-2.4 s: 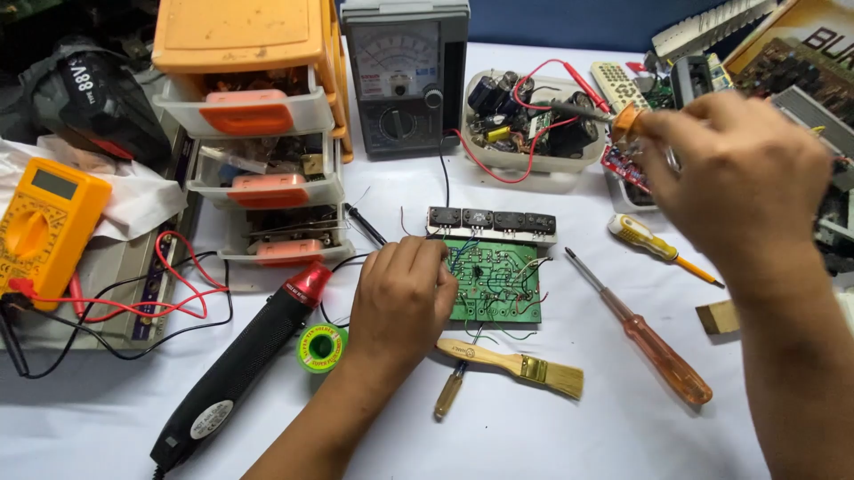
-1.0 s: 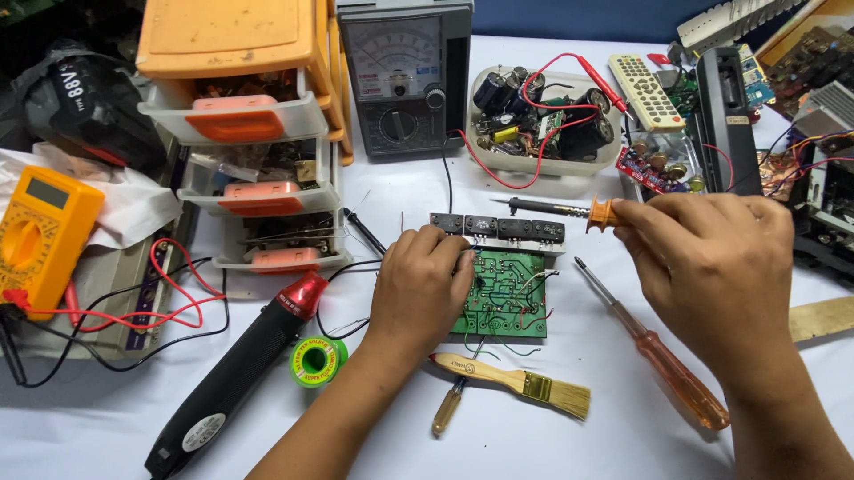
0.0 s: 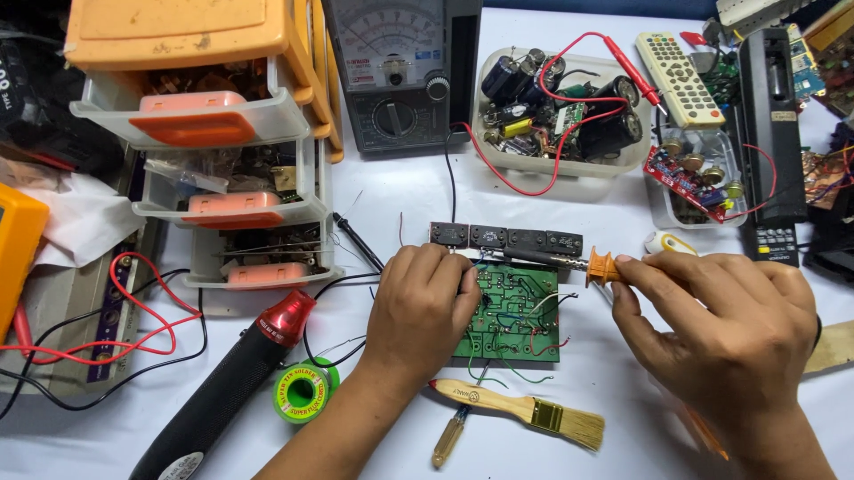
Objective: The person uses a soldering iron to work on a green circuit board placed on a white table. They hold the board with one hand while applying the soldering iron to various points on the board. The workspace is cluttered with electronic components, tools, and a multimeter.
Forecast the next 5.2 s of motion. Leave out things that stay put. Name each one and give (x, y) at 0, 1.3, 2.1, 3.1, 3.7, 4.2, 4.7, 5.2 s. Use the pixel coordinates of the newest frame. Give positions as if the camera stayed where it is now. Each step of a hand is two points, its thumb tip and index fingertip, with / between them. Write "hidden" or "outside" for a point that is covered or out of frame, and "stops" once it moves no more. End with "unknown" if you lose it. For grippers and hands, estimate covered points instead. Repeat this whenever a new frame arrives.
right hand: (620, 263)/(623, 267) (624, 269)/(629, 276) (627, 273)/(624, 277) (623, 271)/(623, 288) stops

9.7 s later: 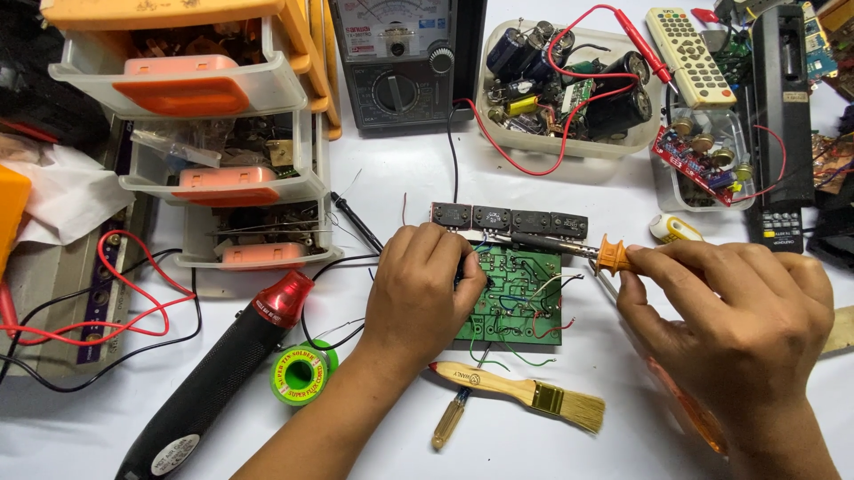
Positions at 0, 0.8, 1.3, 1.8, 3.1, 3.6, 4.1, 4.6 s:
soldering iron with orange handle: (610, 255) (611, 256) (610, 255) (612, 256) (717, 190) (787, 157) (670, 221) (621, 254)
right hand: (632, 248)/(638, 262) (633, 253)/(638, 262) (631, 251)/(636, 260) (635, 252)/(639, 260) (742, 200)/(753, 186) (809, 178)/(809, 157) (690, 233)/(694, 221) (642, 254)/(642, 253)

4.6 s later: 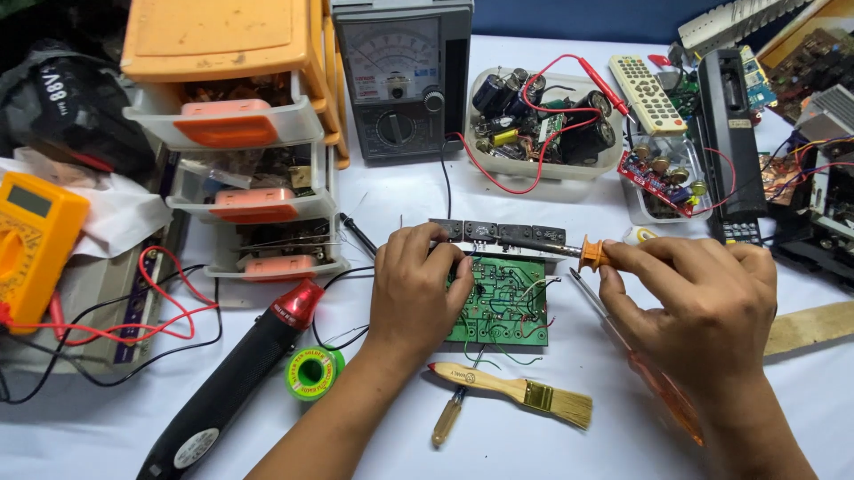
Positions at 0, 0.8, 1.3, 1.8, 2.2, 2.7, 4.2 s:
soldering iron with orange handle: (591, 255) (617, 254) (612, 256) (624, 257) (629, 256) (628, 257) (590, 260)
thin piece of solder wire: (361, 199) (361, 199) (361, 199) (382, 202) (401, 204) (427, 206) (456, 244)
left hand: (463, 259)/(456, 258) (269, 296)/(270, 281) (327, 294)/(328, 284) (364, 250)/(364, 241) (354, 251)/(359, 253) (388, 246)/(379, 255) (433, 252)/(429, 251)
right hand: (609, 254)/(608, 253) (641, 259)/(638, 251) (638, 261)/(632, 251) (652, 261)/(644, 253) (657, 260)/(650, 248) (654, 261)/(644, 250) (609, 265)/(609, 251)

